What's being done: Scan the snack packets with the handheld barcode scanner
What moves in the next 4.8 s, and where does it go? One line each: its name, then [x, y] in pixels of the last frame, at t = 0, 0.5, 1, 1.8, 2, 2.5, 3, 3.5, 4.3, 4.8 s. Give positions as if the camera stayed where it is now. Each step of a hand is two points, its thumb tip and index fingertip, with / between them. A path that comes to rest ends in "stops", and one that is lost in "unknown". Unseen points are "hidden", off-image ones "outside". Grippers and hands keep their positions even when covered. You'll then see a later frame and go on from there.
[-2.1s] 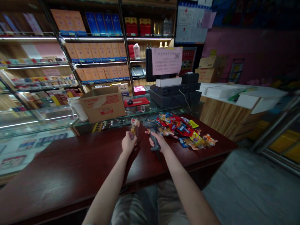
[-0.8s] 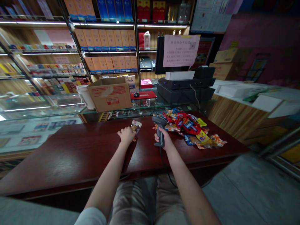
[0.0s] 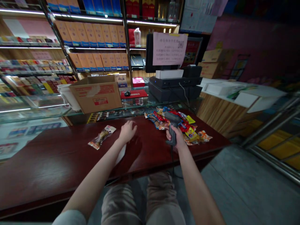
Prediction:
gray handheld barcode scanner: [173, 125] [178, 127] [176, 126] [155, 129] [156, 129] [157, 131] [157, 132] [158, 131] [183, 127] [184, 126]
red snack packet: [161, 117] [167, 117] [160, 117] [142, 123] [142, 123] [141, 124] [131, 126] [113, 131] [108, 134] [108, 134]
left hand: [135, 126]/[135, 125] [172, 123]/[165, 117] [154, 123]/[152, 120] [141, 129]/[140, 124] [141, 129]/[140, 125] [141, 130]/[140, 124] [128, 130]/[125, 128] [116, 134]/[113, 131] [171, 118]/[164, 115] [171, 121]/[167, 119]
right hand: [170, 126]/[168, 125] [177, 126]/[175, 123] [174, 127]/[172, 125] [151, 130]/[153, 128] [152, 130]/[153, 129] [152, 132]/[153, 130] [153, 132]/[154, 130] [154, 131]/[154, 129] [182, 126]/[179, 126] [183, 126]/[179, 126]

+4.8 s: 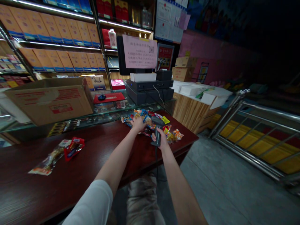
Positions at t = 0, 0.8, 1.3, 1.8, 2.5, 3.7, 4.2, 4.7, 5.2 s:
gray handheld barcode scanner: [158, 128] [133, 136] [131, 139] [130, 140] [135, 137] [155, 130] [153, 131] [142, 135] [128, 135]
blue snack packet: [146, 120] [106, 133] [109, 134] [113, 134] hidden [81, 147] stops
orange-edged clear snack packet: hidden hidden hidden hidden hidden hidden [123, 133] [111, 128] [109, 131]
left hand: [147, 124]/[144, 121] [104, 126]/[105, 128] [117, 134]/[112, 127] [119, 135]/[118, 129] [98, 135]/[100, 130] unknown
right hand: [157, 128]/[154, 128] [131, 136]/[129, 135] [127, 140]/[126, 138] [127, 142]/[127, 139] [133, 137]/[131, 135] [153, 128]/[151, 129] [151, 130]/[149, 130] [138, 134]/[136, 135] [125, 136]/[124, 135]

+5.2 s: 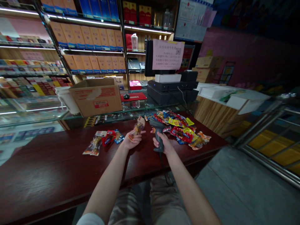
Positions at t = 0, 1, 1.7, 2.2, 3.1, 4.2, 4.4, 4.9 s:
gray handheld barcode scanner: [158, 132] [174, 128] [183, 129] [182, 129] [164, 129] [159, 135] [158, 137] [155, 139]
orange-edged clear snack packet: [139, 126] [120, 127] [117, 132] stops
blue snack packet: hidden hidden hidden [167, 115] [142, 127] [136, 132] [134, 132] [132, 132]
left hand: [137, 130]/[146, 130] [125, 131]/[123, 126] [154, 124]/[153, 123] [168, 119]/[162, 116] [140, 125]/[142, 123] [138, 126]/[145, 127] [128, 123]/[143, 124] [124, 123]/[139, 122]
right hand: [156, 132]/[154, 131] [171, 128]/[170, 127] [182, 127]/[178, 128] [181, 127]/[176, 128] [162, 130]/[160, 128] [158, 135]/[154, 135] [157, 137]/[153, 137] [154, 141]/[151, 140]

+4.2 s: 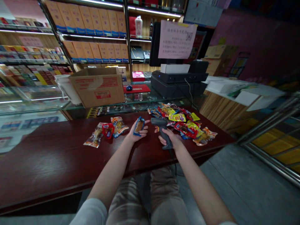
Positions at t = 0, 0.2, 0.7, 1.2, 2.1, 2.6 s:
gray handheld barcode scanner: [163, 129] [162, 131] [158, 133] [163, 130] [192, 124] [194, 124]
blue snack packet: [139, 126] [137, 125] [135, 124] [133, 122] [120, 124] [129, 125]
left hand: [140, 119]/[149, 121] [131, 116]/[146, 117] [126, 116]/[142, 115] [134, 113]/[132, 112] [134, 124]/[128, 120] [181, 121]/[180, 114]
right hand: [162, 129]/[157, 128] [161, 131]/[156, 131] [158, 135]/[154, 134] [161, 130]/[157, 129] [191, 122]/[187, 123] [195, 121]/[189, 122]

